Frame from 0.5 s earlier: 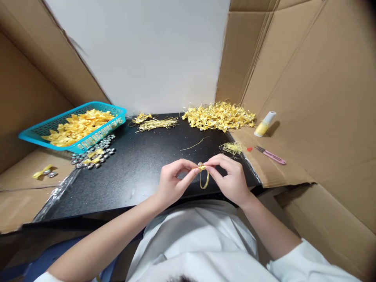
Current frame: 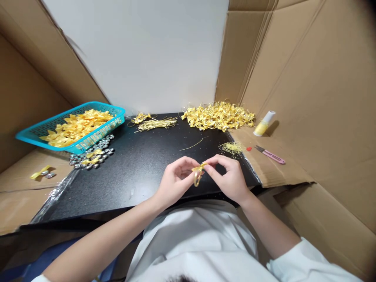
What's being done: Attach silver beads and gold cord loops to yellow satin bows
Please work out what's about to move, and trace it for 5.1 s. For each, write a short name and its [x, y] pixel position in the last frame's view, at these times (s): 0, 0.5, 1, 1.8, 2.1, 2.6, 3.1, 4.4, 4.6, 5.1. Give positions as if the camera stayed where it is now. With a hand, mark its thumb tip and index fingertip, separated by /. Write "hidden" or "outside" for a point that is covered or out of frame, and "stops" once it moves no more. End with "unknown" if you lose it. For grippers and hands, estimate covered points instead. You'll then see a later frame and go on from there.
yellow satin bow with bead and loop: [199, 169] [201, 166] [200, 168] [196, 171] [197, 180] [193, 171] [194, 173] [198, 169] [198, 166] [197, 170]
left hand: [203, 170]/[199, 170] [199, 170]/[201, 171] [199, 167]/[197, 169] [195, 170]/[193, 172] [196, 178]/[193, 180] [187, 170]/[190, 168] [186, 171]/[188, 170] [198, 178]/[194, 175] [198, 172]/[197, 179] [186, 169]/[189, 168]
right hand: [206, 166]/[203, 169] [202, 165]/[203, 170] [200, 164]/[204, 170] [196, 168]/[200, 175] [197, 176]/[199, 181] [195, 170]/[196, 174] [200, 173]/[197, 175] [204, 168]/[201, 177] [204, 167]/[203, 173] [202, 174]/[205, 177]

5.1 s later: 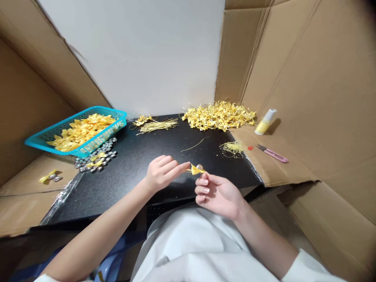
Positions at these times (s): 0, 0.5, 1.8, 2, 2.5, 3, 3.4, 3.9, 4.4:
left hand: [187, 170]/[190, 168] [192, 169]/[193, 168] [197, 174]/[199, 175] [196, 174]/[198, 175] [197, 177]/[195, 180] [192, 174]/[192, 164] [193, 177]/[193, 176] [192, 174]/[191, 175] [192, 178]/[192, 182]
right hand: [202, 174]/[205, 177] [196, 175]/[199, 178] [201, 171]/[203, 180] [201, 171]/[203, 179] [198, 173]/[203, 180] [196, 171]/[201, 177] stops

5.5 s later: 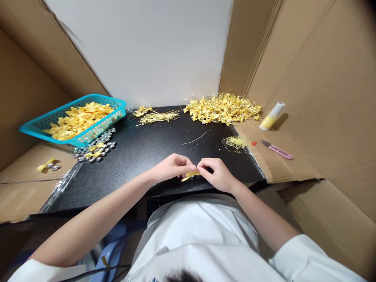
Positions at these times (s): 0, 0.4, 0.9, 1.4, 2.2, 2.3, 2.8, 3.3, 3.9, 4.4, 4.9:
yellow satin bow with bead and loop: [192, 174] [193, 178] [194, 172] [196, 174] [195, 174] [196, 174] [196, 172] [199, 165] [202, 164] [201, 164] [203, 160]
left hand: [198, 169]/[193, 174] [198, 174]/[195, 180] [199, 169]/[195, 175] [200, 166]/[196, 174] [200, 166]/[196, 175] [201, 167]/[196, 175] [203, 170]/[195, 175] [200, 161]/[198, 168] [199, 163]/[199, 168] [199, 163]/[199, 168] [202, 159]/[202, 164]
right hand: [198, 168]/[199, 175] [197, 169]/[199, 177] [199, 165]/[201, 172] [199, 165]/[202, 172] [200, 165]/[203, 173] [200, 165]/[203, 172] [200, 165]/[203, 173] [201, 163]/[200, 167] [203, 164]/[204, 164] [202, 164]/[203, 166] [205, 166]/[208, 164]

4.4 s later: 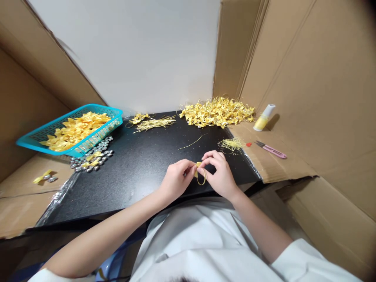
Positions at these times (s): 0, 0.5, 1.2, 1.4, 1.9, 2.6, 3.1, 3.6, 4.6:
left hand: [195, 167]/[196, 172] [198, 162]/[198, 167] [199, 163]/[201, 166] [199, 164]/[202, 165] [200, 162]/[200, 166] [189, 152]/[192, 160] [168, 136]/[170, 135] [150, 133]/[152, 133] [152, 138]/[148, 126]
right hand: [198, 168]/[200, 170] [201, 170]/[204, 167] [204, 167]/[202, 169] [204, 166]/[202, 169] [211, 156]/[206, 154] [199, 154]/[204, 165] [203, 109]/[203, 118] [186, 135]/[186, 134] [198, 133]/[195, 134]

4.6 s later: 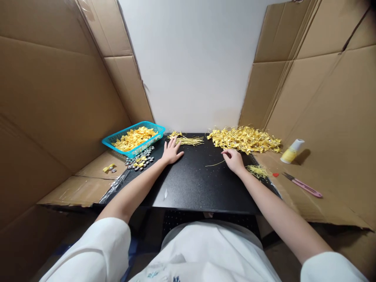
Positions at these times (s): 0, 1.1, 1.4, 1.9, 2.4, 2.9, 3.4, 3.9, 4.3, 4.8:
gold cord strand: [217, 164] [212, 157] [210, 156] [209, 154] [211, 158] stops
left hand: [184, 152]/[182, 142] [216, 157]/[217, 159] [212, 157]/[213, 156] [209, 153]/[211, 154] [212, 160]/[212, 160] [210, 157]/[209, 162] [208, 153]/[209, 156] [210, 154]/[212, 157] [209, 153]/[212, 156] [208, 152]/[211, 154]
right hand: [224, 154]/[222, 154] [210, 151]/[209, 156] [215, 148]/[210, 149] [213, 154]/[213, 156] [212, 158]/[211, 160] stops

